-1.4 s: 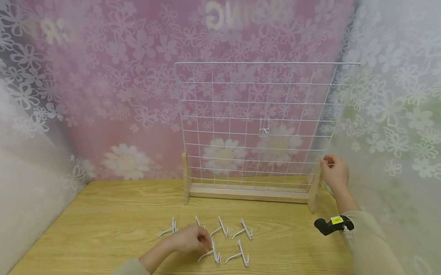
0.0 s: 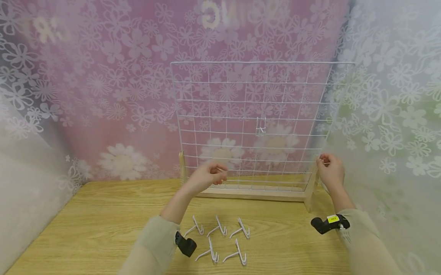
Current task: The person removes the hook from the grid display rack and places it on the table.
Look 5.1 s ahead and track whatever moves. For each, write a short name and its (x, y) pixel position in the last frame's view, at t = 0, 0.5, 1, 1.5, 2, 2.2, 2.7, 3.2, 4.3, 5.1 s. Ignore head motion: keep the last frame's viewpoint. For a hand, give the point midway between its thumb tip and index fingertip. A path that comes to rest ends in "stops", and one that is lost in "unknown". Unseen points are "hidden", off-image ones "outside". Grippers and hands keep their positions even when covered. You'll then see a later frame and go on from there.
white metal display hook: (260, 128) (260, 128) (260, 128) (260, 128) (261, 126) (262, 126) (263, 126) (259, 125) (247, 145) (223, 162)
left hand: (233, 172) (245, 151) (253, 139) (261, 132) (269, 129) (269, 129) (271, 129) (267, 128) (254, 148) (229, 166)

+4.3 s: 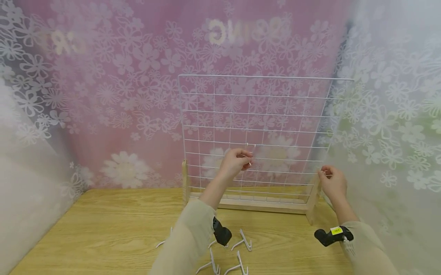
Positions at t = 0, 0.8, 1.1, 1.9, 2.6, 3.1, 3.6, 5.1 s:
white metal display hook: (250, 154) (227, 170) (218, 175) (201, 194) (186, 208) (182, 228) (188, 249) (184, 259)
left hand: (257, 158) (232, 175) (223, 179) (205, 197) (186, 212) (181, 229) (185, 250) (183, 258)

